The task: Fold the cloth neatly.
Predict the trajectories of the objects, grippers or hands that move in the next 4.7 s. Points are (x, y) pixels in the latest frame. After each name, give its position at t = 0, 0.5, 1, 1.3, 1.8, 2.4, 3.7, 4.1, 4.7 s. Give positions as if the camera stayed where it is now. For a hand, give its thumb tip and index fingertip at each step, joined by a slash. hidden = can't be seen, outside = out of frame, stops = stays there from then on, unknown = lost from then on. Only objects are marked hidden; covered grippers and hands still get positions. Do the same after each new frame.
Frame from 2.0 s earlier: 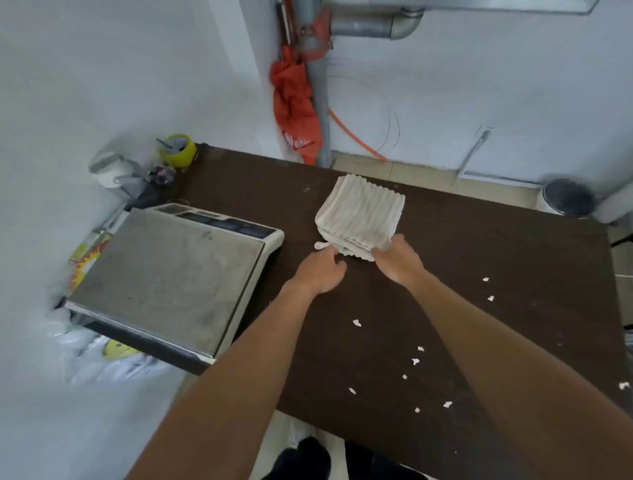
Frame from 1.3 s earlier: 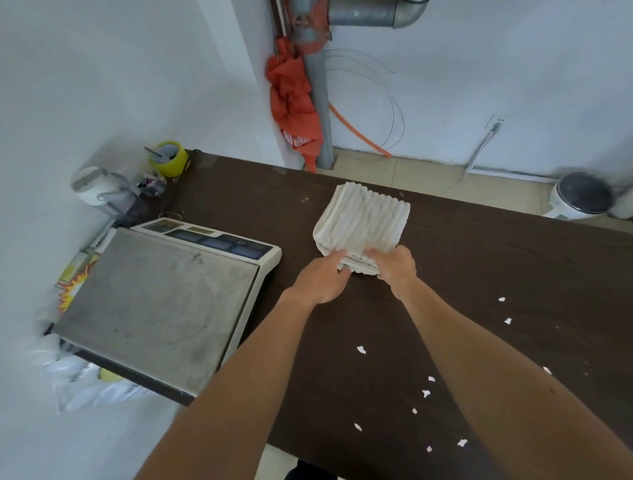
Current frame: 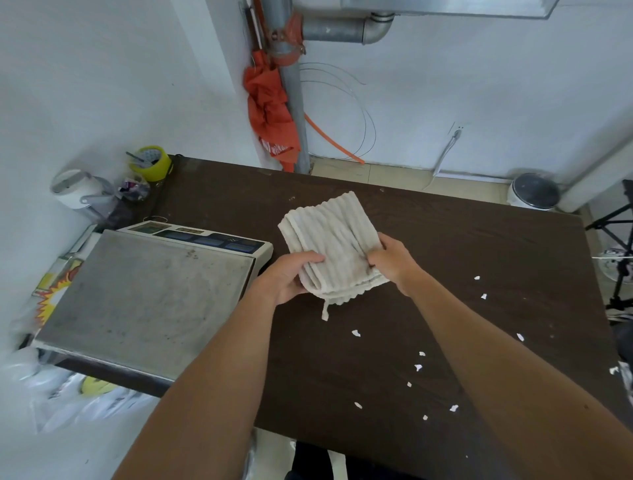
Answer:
white ribbed cloth: (332, 247) (314, 237) (303, 257) (302, 276) (342, 321) (363, 346) (286, 354) (335, 364) (421, 380)
left hand: (327, 261)/(321, 254) (320, 245)/(317, 249) (314, 248)/(287, 253) (307, 277)/(285, 263) (352, 320)/(330, 308) (373, 340)/(357, 329) (296, 351)/(269, 337) (345, 360)/(319, 349) (428, 376)/(399, 359)
right hand: (371, 260)/(356, 240) (332, 266)/(336, 237) (320, 288)/(321, 266) (344, 286)/(344, 281) (360, 298)/(369, 302) (382, 318)/(392, 325) (334, 322)/(337, 320) (369, 339)/(364, 319) (436, 351)/(420, 332)

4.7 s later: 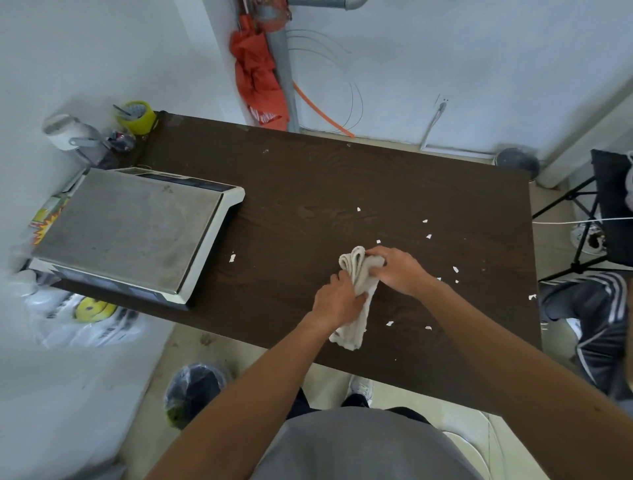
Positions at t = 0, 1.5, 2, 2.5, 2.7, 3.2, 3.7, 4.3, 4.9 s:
white ribbed cloth: (358, 294) (272, 299) (344, 305) (391, 308) (380, 294) (321, 248) (326, 184) (333, 164) (360, 213)
small white paper scraps: (391, 323) (391, 323) (375, 295) (431, 328) (402, 298) stops
left hand: (366, 293)/(345, 282) (279, 294)/(256, 283) (354, 297)/(331, 284) (400, 300)/(379, 286) (388, 286)/(368, 276) (340, 234)/(331, 220) (332, 187)/(322, 171) (319, 175)/(318, 155) (349, 225)/(347, 203)
right hand: (373, 271)/(363, 258) (267, 265)/(272, 266) (346, 271)/(350, 270) (398, 272)/(398, 270) (386, 258)/(394, 254) (335, 235)/(329, 200) (343, 180)/(341, 162) (352, 165)/(341, 146) (379, 210)/(370, 196)

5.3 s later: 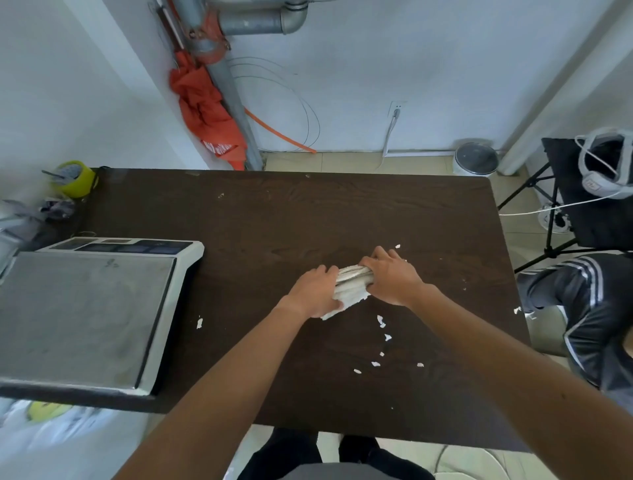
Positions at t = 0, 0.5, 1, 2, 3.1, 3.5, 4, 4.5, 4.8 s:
white ribbed cloth: (350, 288) (360, 296) (366, 216) (392, 200) (410, 312) (388, 329) (379, 335) (396, 304) (426, 258)
small white paper scraps: (387, 337) (383, 328) (383, 331) (383, 331) (384, 329) (375, 346) (370, 354) stops
left hand: (341, 304)/(334, 279) (343, 306)/(340, 285) (346, 226)/(348, 199) (369, 201)/(379, 183) (379, 294)/(401, 279) (357, 313)/(378, 296) (350, 325)/(367, 306) (368, 291)/(379, 281) (397, 251)/(403, 246)
right hand: (372, 284)/(360, 268) (384, 293)/(371, 272) (388, 220)/(379, 198) (408, 208)/(405, 187) (415, 327)/(425, 310) (394, 343)/(403, 328) (391, 346)/(393, 335) (421, 317)/(424, 309) (452, 264)/(449, 260)

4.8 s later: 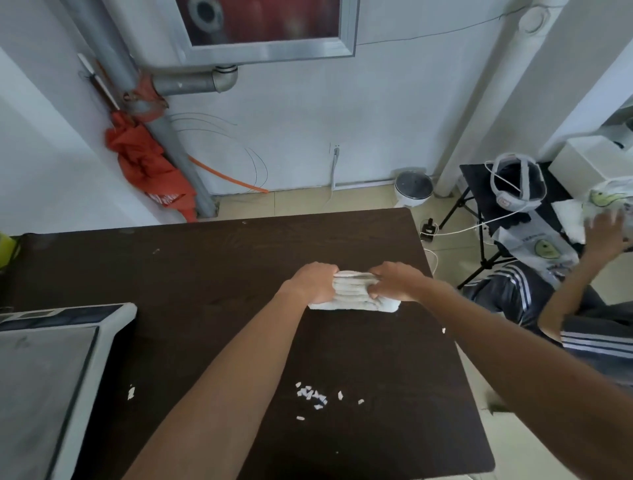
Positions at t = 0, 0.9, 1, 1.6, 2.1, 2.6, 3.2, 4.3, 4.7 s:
white ribbed cloth: (353, 292) (376, 219) (379, 214) (383, 227) (394, 250) (403, 310) (367, 338) (369, 239) (376, 253)
left hand: (326, 289)/(333, 283) (360, 223)/(359, 206) (358, 220)/(361, 201) (363, 236)/(366, 223) (373, 259)/(379, 244) (375, 313)/(386, 296) (342, 326)/(353, 313) (344, 251)/(345, 229) (353, 268)/(358, 243)
right hand: (375, 296)/(374, 291) (395, 214)/(382, 203) (396, 211)/(386, 200) (400, 224)/(389, 212) (413, 254)/(404, 239) (422, 317)/(415, 298) (379, 350)/(384, 329) (389, 230)/(375, 220) (396, 256)/(386, 240)

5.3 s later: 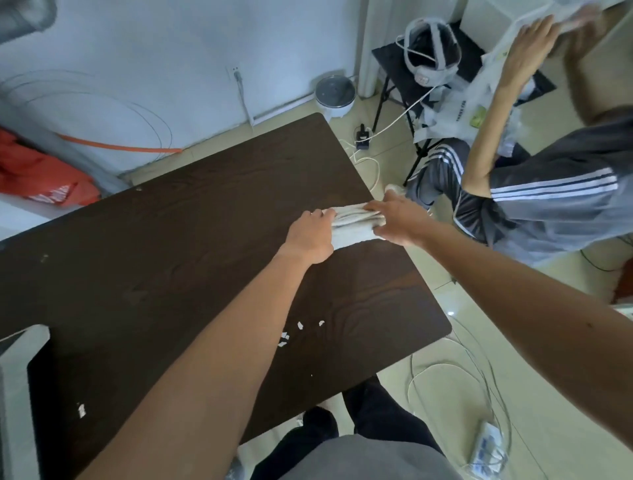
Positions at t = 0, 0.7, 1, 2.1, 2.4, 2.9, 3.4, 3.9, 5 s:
white ribbed cloth: (354, 226) (344, 304) (299, 333) (416, 310) (412, 315) (340, 337) (301, 352) (270, 305) (237, 347)
small white paper scraps: (285, 337) (285, 337) (267, 337) hidden hidden (288, 343) (267, 353) (255, 351) (268, 349)
left hand: (322, 243)/(330, 214) (308, 300)/(334, 276) (267, 315)/(290, 300) (379, 291)/(401, 274) (380, 294)/(403, 279) (317, 311)/(338, 303) (278, 317)/(297, 313) (225, 295)/(245, 275) (220, 383)/(213, 363)
right hand: (378, 230)/(366, 210) (360, 320)/(370, 302) (301, 349)/(320, 338) (433, 323)/(442, 305) (421, 331)/(437, 332) (344, 353)/(365, 356) (304, 365)/(320, 359) (280, 314)/(293, 300) (253, 325)/(242, 316)

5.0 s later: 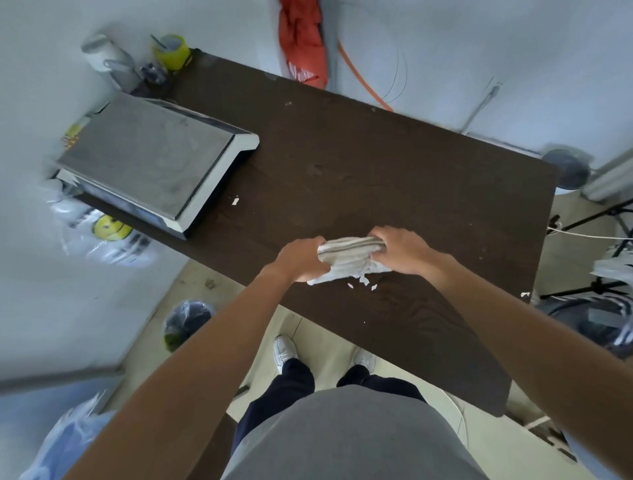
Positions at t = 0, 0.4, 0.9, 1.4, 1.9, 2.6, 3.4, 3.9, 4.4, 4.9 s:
white ribbed cloth: (349, 257) (356, 280) (318, 238) (229, 220) (230, 239) (326, 267) (336, 209) (297, 179) (255, 189) (282, 222)
small white paper scraps: (363, 280) (365, 307) stops
left hand: (322, 265)/(325, 251) (329, 278)/(331, 266) (295, 241)/(294, 230) (212, 237)/(203, 223) (221, 260)/(209, 241) (320, 293)/(310, 271) (304, 215)/(305, 196) (259, 185)/(268, 163) (235, 214)/(229, 194) (269, 241)/(256, 230)
right hand: (373, 255)/(369, 244) (379, 281)/(379, 271) (339, 233)/(339, 222) (245, 205)/(238, 194) (247, 220)/(234, 215) (349, 245)/(329, 245) (358, 201)/(351, 186) (319, 181)/(318, 168) (280, 178)/(269, 171) (306, 206)/(290, 203)

